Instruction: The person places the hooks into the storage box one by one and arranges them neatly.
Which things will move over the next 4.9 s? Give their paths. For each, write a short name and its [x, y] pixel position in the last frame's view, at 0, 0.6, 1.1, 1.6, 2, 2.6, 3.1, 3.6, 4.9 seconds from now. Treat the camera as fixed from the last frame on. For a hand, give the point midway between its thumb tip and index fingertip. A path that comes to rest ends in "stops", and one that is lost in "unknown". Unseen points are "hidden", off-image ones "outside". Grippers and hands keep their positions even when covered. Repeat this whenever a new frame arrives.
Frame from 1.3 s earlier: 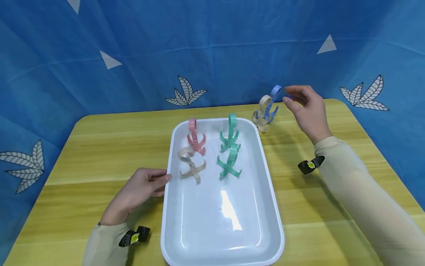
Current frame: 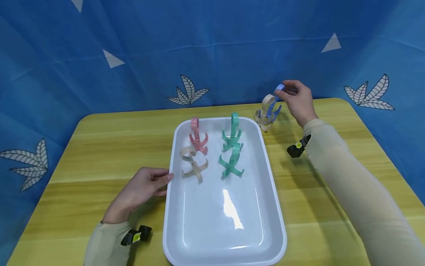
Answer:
blue plastic hook: [274, 106] [275, 103] [284, 99] [297, 106] [305, 105] [303, 118] [296, 128] [280, 143] [247, 176]
right hand: [280, 87] [282, 87] [291, 83] [303, 88] [315, 86] [320, 95] [309, 107] [288, 126] [249, 168]

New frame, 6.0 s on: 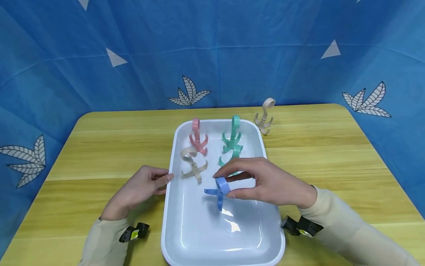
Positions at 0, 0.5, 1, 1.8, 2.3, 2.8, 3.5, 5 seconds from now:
blue plastic hook: [220, 191] [208, 198] [201, 194] stops
right hand: [222, 186] [208, 193] [199, 188] [212, 165] [245, 134] [269, 109] [275, 95] [268, 100]

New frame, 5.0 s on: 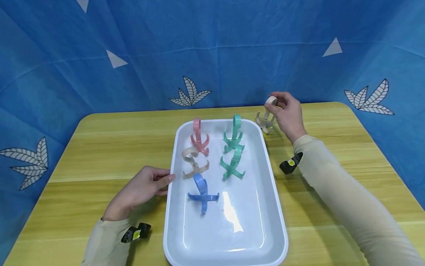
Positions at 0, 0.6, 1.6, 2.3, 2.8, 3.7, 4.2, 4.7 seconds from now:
beige plastic hook: [267, 115] [273, 112] [290, 116] [291, 129] [287, 138] [274, 159] [266, 165] [257, 176]
right hand: [269, 99] [277, 95] [291, 99] [296, 112] [295, 123] [278, 149] [270, 156] [258, 167]

